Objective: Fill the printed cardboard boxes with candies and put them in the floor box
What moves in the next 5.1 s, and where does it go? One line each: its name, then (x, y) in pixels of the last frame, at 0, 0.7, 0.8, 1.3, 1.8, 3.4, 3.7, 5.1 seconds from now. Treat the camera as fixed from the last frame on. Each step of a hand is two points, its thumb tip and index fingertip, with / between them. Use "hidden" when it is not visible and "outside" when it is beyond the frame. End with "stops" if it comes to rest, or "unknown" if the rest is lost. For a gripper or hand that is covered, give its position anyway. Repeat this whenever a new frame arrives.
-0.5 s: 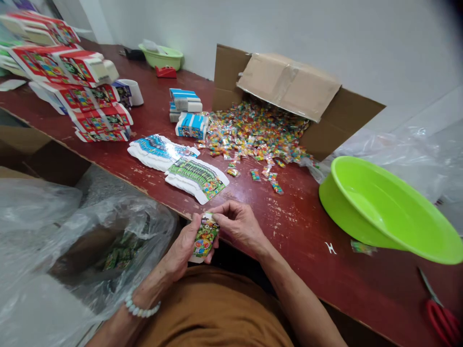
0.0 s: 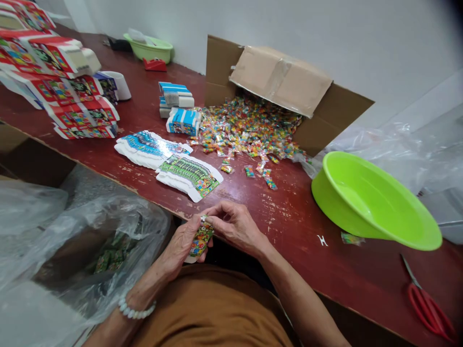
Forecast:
green printed candy box: (200, 239) (202, 252) (198, 258) (177, 247) (193, 243) hidden hidden hidden
green printed candy box: (206, 185) (206, 185) (206, 185) (206, 185) (206, 185) (206, 185) (205, 186) (208, 222)
small clear candy packet: (271, 184) (271, 184) (269, 182) (228, 206) hidden hidden hidden hidden
left hand: (202, 214)/(214, 215) (208, 236)/(209, 231) (199, 245)/(199, 244) (189, 246)/(189, 240) (200, 234)/(204, 225) unknown
right hand: (207, 220)/(205, 222) (250, 190)/(247, 185) (266, 182)/(268, 179) (236, 203)/(232, 203) (209, 216)/(205, 203) (210, 188)/(215, 178) (207, 189)/(221, 178) (210, 204)/(210, 212)

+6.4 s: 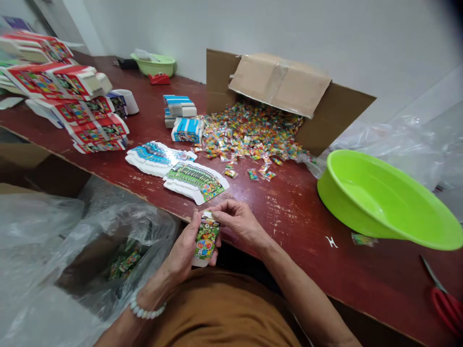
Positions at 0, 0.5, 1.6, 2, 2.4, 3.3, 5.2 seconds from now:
green printed candy box: (206, 239) (206, 242) (176, 272) (204, 245) (202, 241) (201, 245) (133, 230)
small clear candy packet: (268, 175) (268, 175) (261, 183) (212, 221) hidden hidden hidden
left hand: (203, 208)/(220, 216) (206, 213)/(222, 214) (184, 271)/(184, 266) (214, 243)/(213, 228) (208, 228)/(210, 218) (198, 228)/(203, 213) (138, 223)/(133, 214)
right hand: (209, 215)/(211, 218) (211, 223)/(212, 225) (259, 183)/(256, 182) (213, 214)/(210, 212) (220, 207)/(212, 202) (205, 229)/(201, 229) (215, 188)/(225, 182)

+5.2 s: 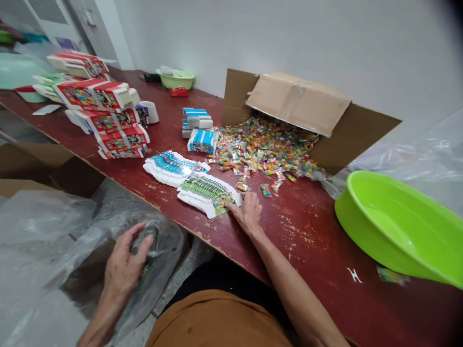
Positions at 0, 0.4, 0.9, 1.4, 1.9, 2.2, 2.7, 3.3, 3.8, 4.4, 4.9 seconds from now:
green printed candy box: (223, 203) (221, 251) (216, 264) (210, 249) (216, 267) (213, 257) (222, 246) (221, 261) (219, 263) (218, 259) (218, 265)
left hand: (150, 235)/(146, 225) (222, 250)/(231, 242) (224, 267)/(234, 263) (215, 269)/(219, 259) (240, 289)/(235, 272) (238, 263)/(227, 261) (225, 249)/(208, 219) (228, 244)/(222, 236) (217, 229)/(232, 256) (219, 233)/(231, 232) (222, 235)/(228, 228)
right hand: (227, 202)/(238, 196) (232, 223)/(232, 222) (228, 233)/(222, 217) (217, 252)/(213, 241) (221, 284)/(220, 255) (218, 250)/(220, 236) (228, 235)/(233, 217) (226, 240)/(229, 227) (225, 240)/(227, 239) (223, 236)/(222, 237) (225, 247)/(224, 250)

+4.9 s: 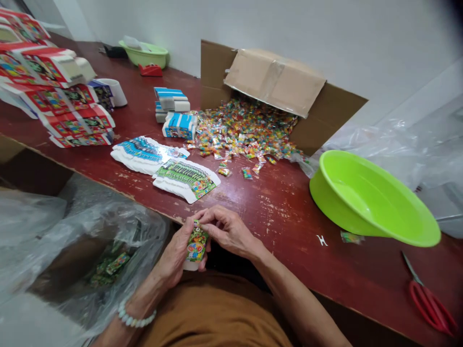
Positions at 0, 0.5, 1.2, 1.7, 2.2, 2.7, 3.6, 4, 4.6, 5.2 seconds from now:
green printed candy box: (196, 245) (167, 277) (190, 248) (185, 243) (184, 251) (178, 253) hidden hidden hidden hidden
green printed candy box: (203, 187) (203, 187) (203, 187) (203, 187) (203, 187) (203, 187) (203, 187) (208, 185) (201, 231) (202, 215)
small clear candy packet: (247, 173) (246, 172) (199, 225) hidden hidden hidden hidden hidden hidden hidden
left hand: (198, 216)/(208, 211) (176, 276)/(175, 269) (199, 251)/(200, 230) (185, 221)/(199, 226) (177, 213)/(198, 213) (188, 224)/(195, 212) (202, 195)/(193, 177) (202, 196)/(193, 177) (205, 243)/(223, 240) (218, 218)/(215, 212)
right hand: (201, 227)/(201, 231) (244, 171)/(246, 173) (195, 223)/(198, 217) (199, 215)/(197, 206) (189, 233)/(188, 233) (185, 243)/(183, 240) (211, 186)/(218, 180) (218, 179)/(220, 182) (207, 197)/(207, 195) (208, 206)/(206, 210)

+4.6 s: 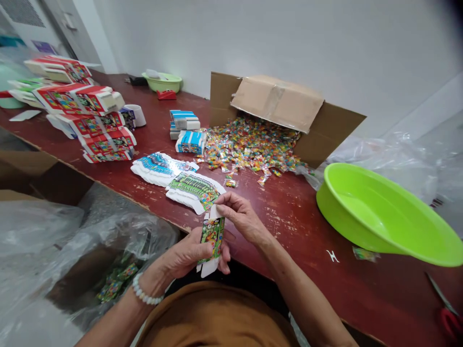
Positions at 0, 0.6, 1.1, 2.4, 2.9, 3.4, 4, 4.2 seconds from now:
green printed candy box: (211, 239) (212, 225) (212, 241) (205, 242) (203, 246) (193, 273) (182, 251) (193, 248)
small clear candy packet: (231, 182) (231, 182) (231, 182) (231, 182) (231, 182) (230, 182) (209, 221) (205, 231)
left hand: (215, 250)/(231, 250) (226, 228)/(224, 223) (216, 227)/(209, 221) (206, 218)/(217, 220) (207, 220)/(216, 220) (193, 255)/(195, 255) (195, 251)/(195, 239) (204, 254)/(204, 239)
right hand: (217, 208)/(216, 206) (217, 216)/(215, 220) (219, 217)/(220, 223) (211, 222)/(214, 225) (211, 228)/(211, 233) (231, 181)/(232, 181) (217, 213)/(216, 214) (208, 223)/(205, 225)

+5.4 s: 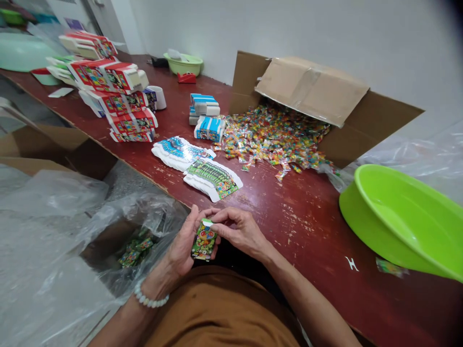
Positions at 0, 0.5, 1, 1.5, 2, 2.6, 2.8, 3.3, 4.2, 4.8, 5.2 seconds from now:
green printed candy box: (204, 240) (199, 238) (150, 239) hidden hidden hidden hidden hidden hidden hidden hidden
green printed candy box: (226, 187) (226, 187) (226, 188) (219, 219) (216, 223) (220, 221) (220, 227) (216, 230) (215, 229) (204, 253) (202, 235)
small clear candy packet: (281, 175) (281, 175) (281, 175) (281, 175) (281, 175) (281, 175) (281, 175) (281, 175) (281, 175) (275, 175) (242, 201)
left hand: (200, 203)/(220, 211) (209, 210)/(217, 209) (154, 219)/(151, 211) (217, 216)/(225, 215) (231, 237)/(231, 233) (225, 218)/(208, 197) (225, 217)/(216, 206) (222, 214)/(216, 204) (218, 203)/(227, 206) (206, 249)/(205, 242) (210, 238)/(211, 230)
right hand: (209, 227)/(213, 230) (206, 229)/(204, 226) (231, 187)/(240, 181) (232, 194)/(234, 194) (227, 209)/(224, 194) (226, 207)/(231, 195) (226, 207)/(227, 207) (224, 210)/(225, 212) (222, 213)/(222, 220) (277, 178)/(272, 174) (249, 194)/(244, 189)

